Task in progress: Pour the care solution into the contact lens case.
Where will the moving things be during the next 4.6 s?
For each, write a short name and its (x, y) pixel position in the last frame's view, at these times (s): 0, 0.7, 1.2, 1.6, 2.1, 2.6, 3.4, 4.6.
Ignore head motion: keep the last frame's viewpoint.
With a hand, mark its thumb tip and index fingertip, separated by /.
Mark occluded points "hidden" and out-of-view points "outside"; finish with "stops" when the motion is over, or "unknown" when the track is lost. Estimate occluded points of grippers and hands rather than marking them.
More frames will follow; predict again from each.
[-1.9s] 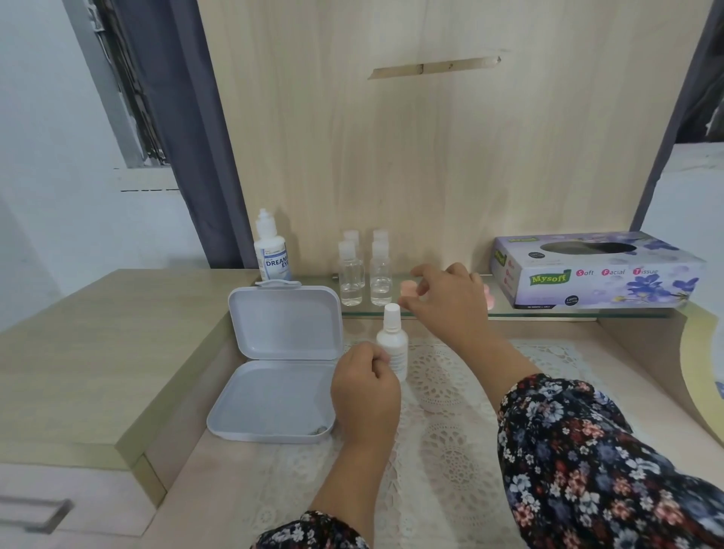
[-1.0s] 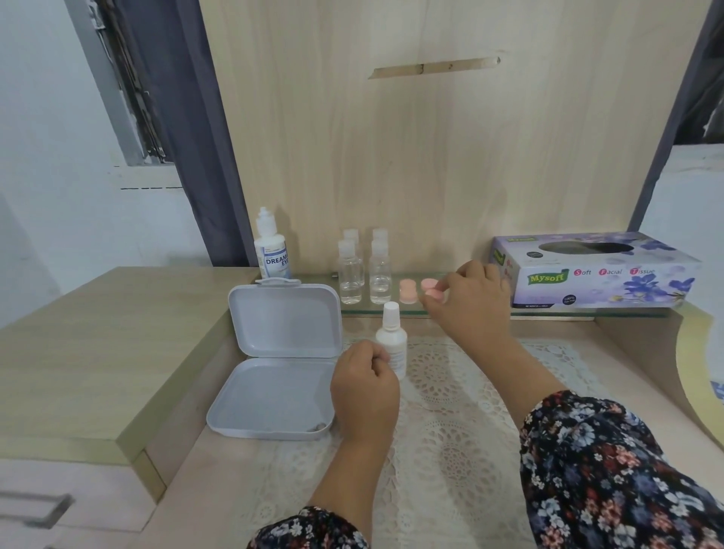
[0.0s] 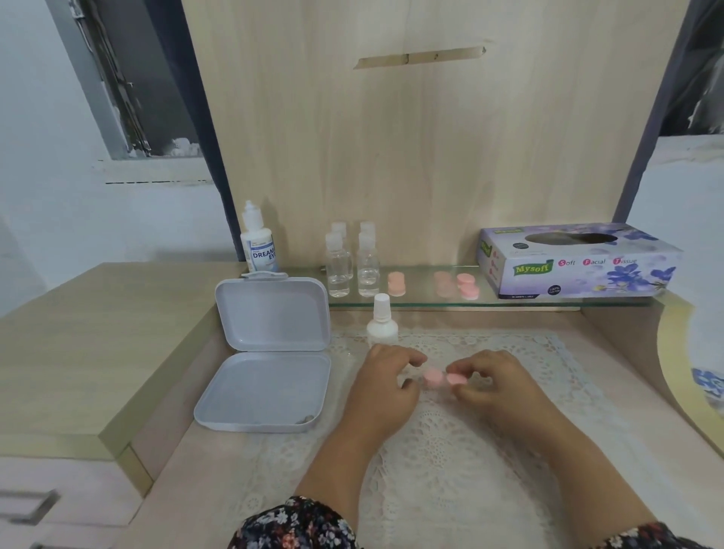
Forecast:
left hand: (410, 379)/(428, 359) (442, 386)/(445, 371) (445, 388)/(436, 378) (434, 392)/(442, 367) (436, 388)/(441, 363) (440, 389)/(439, 366) (419, 372)/(418, 373) (447, 389)/(438, 374)

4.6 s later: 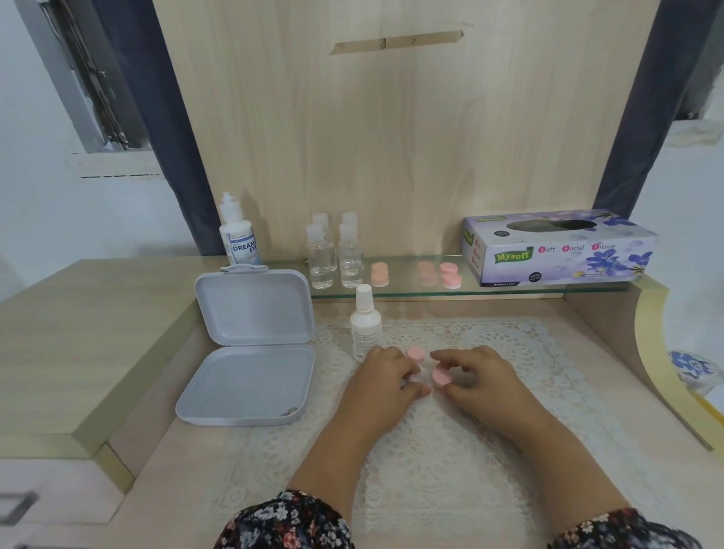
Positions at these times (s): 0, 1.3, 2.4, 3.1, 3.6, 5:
pink lens case lid: (416, 353) (416, 353) (417, 351) (446, 354) stops
pink lens case lid: (441, 377) (471, 353) hidden hidden hidden (473, 357)
left hand: (430, 377)/(421, 363) (430, 376)/(421, 361) (428, 379)/(420, 358) (424, 379)/(419, 358) (412, 369)/(402, 352) (275, 372)/(269, 352)
right hand: (437, 378)/(427, 347) (468, 349)/(471, 325) (412, 350)/(418, 341) (445, 353)/(456, 334) (454, 346)/(446, 343) (357, 365)/(349, 369)

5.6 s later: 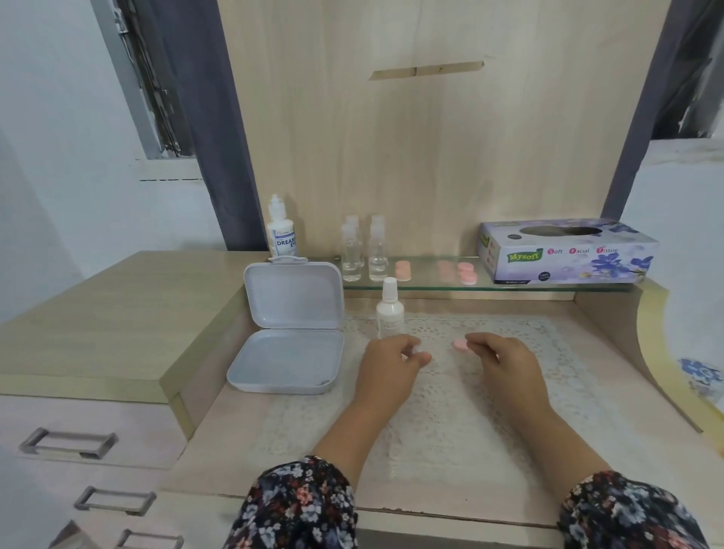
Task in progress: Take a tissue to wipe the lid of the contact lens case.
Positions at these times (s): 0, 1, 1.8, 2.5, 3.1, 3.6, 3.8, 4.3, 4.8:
white tissue: hidden hidden hidden (551, 191) (445, 329) (427, 346) (428, 347) (437, 359) (428, 350)
left hand: (427, 349)/(419, 336) (473, 284)/(471, 300) (505, 245)/(510, 240) (514, 255)/(515, 235) (446, 351)/(449, 328) (414, 371)/(430, 358) (426, 389)/(445, 368) (428, 352)/(435, 346) (426, 390)/(438, 371)
right hand: (475, 346)/(464, 338) (531, 242)/(521, 239) (525, 234)/(547, 237) (592, 171)/(579, 160) (474, 328)/(468, 320) (452, 362)/(453, 348) stops

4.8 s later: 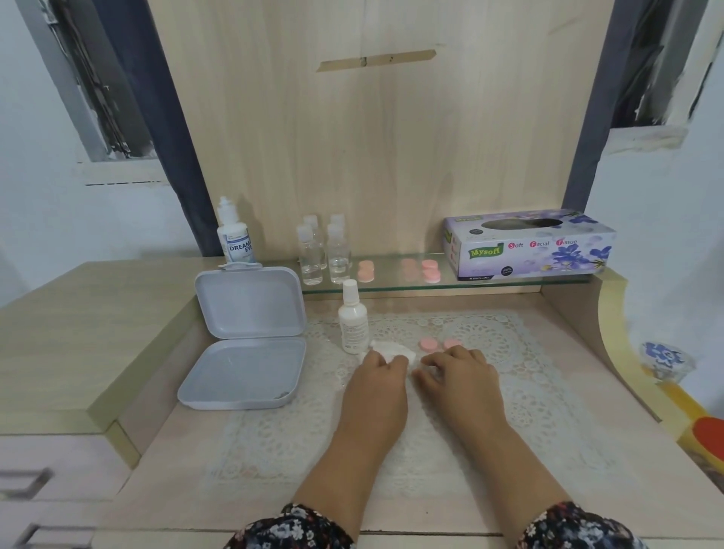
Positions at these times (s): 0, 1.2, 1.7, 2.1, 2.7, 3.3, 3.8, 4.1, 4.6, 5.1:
white tissue: (393, 353) (390, 352) (378, 338) (403, 346) (411, 350) (395, 342) (411, 342) (412, 342) (406, 343) (401, 342)
left hand: (392, 395)/(402, 375) (394, 397)/(402, 386) (373, 347)/(378, 334) (408, 382)/(418, 363) (395, 343)/(404, 335) (404, 381)/(418, 368) (403, 361)/(414, 353) (401, 346)/(406, 335) (407, 387)/(416, 373) (385, 345)/(393, 338)
right hand: (418, 361)/(421, 353) (415, 362)/(419, 356) (416, 364)/(419, 353) (423, 365)/(420, 366) (413, 367)/(416, 364) (422, 364)/(416, 369) (415, 364)/(416, 360) (413, 365)/(417, 360) (429, 370)/(422, 379) (421, 364)/(424, 356)

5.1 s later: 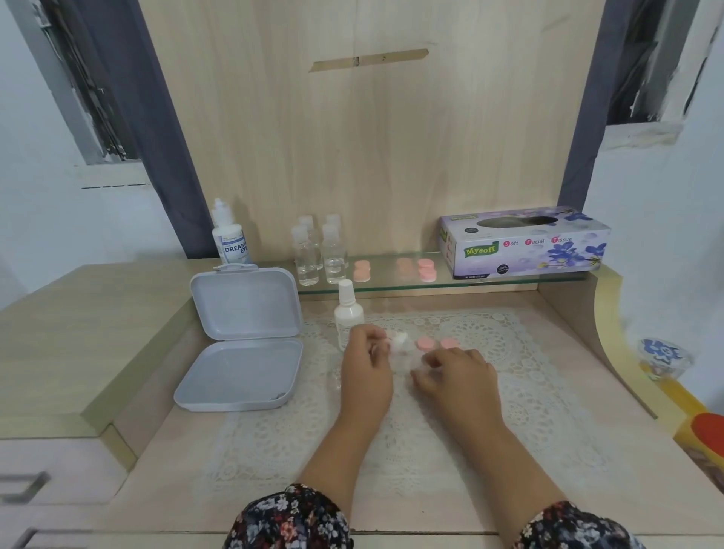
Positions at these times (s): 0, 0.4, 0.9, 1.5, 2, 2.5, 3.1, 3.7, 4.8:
clear contact lens case base: (409, 368) (416, 355) (416, 356) (417, 355) (397, 345) (403, 351) (401, 352) (395, 347) (391, 351)
white tissue: (397, 342) (399, 352) (400, 350) (408, 360) (408, 357) (417, 354) (425, 351) (434, 328) (402, 350)
left hand: (381, 345)/(389, 338) (387, 351)/(383, 336) (387, 349)/(381, 335) (411, 361)/(405, 326) (400, 348)/(398, 327) (409, 360)/(410, 340) (408, 356)/(410, 335) (398, 351)/(392, 329) (399, 355)/(397, 332)
right hand: (417, 364)/(421, 356) (417, 358)/(422, 344) (419, 359)/(422, 344) (418, 357)/(422, 344) (418, 354)/(414, 342) (426, 346)/(415, 335) (426, 348)/(427, 331) (441, 331)/(432, 323) (414, 337)/(402, 343)

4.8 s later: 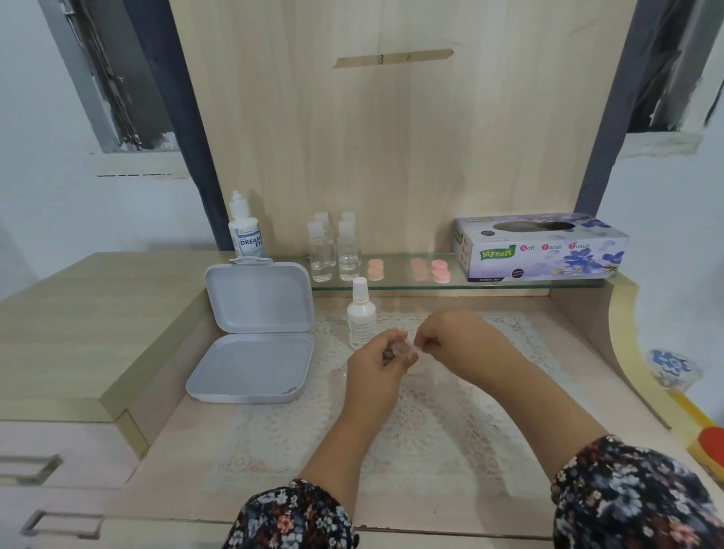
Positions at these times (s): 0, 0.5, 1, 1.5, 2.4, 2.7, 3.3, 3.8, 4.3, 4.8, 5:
clear contact lens case base: (404, 350) (403, 344) (407, 348) (407, 348) (405, 341) (418, 344) (437, 347) (444, 357) (434, 352) (439, 350) (440, 348)
white tissue: (415, 350) (419, 356) (413, 373) (407, 381) (424, 356) (418, 357) (397, 338) (433, 346) (434, 336) (416, 339) (403, 317)
left hand: (412, 354)/(411, 332) (403, 351)/(405, 327) (410, 350)/(405, 329) (416, 354)/(406, 331) (407, 342)/(404, 328) (415, 346)/(411, 330) (392, 346)/(396, 323) (413, 375)/(423, 366) (415, 328)/(429, 324) (413, 336)/(401, 338) (404, 306)/(402, 324)
right hand: (427, 337)/(415, 343) (432, 334)/(426, 344) (420, 342)/(418, 352) (422, 341)/(419, 348) (444, 342)/(442, 338) (429, 358)/(429, 330) (433, 352)/(436, 330) (432, 359)/(429, 342) (425, 363)/(429, 350) (430, 357)/(435, 336) (429, 355)/(436, 334)

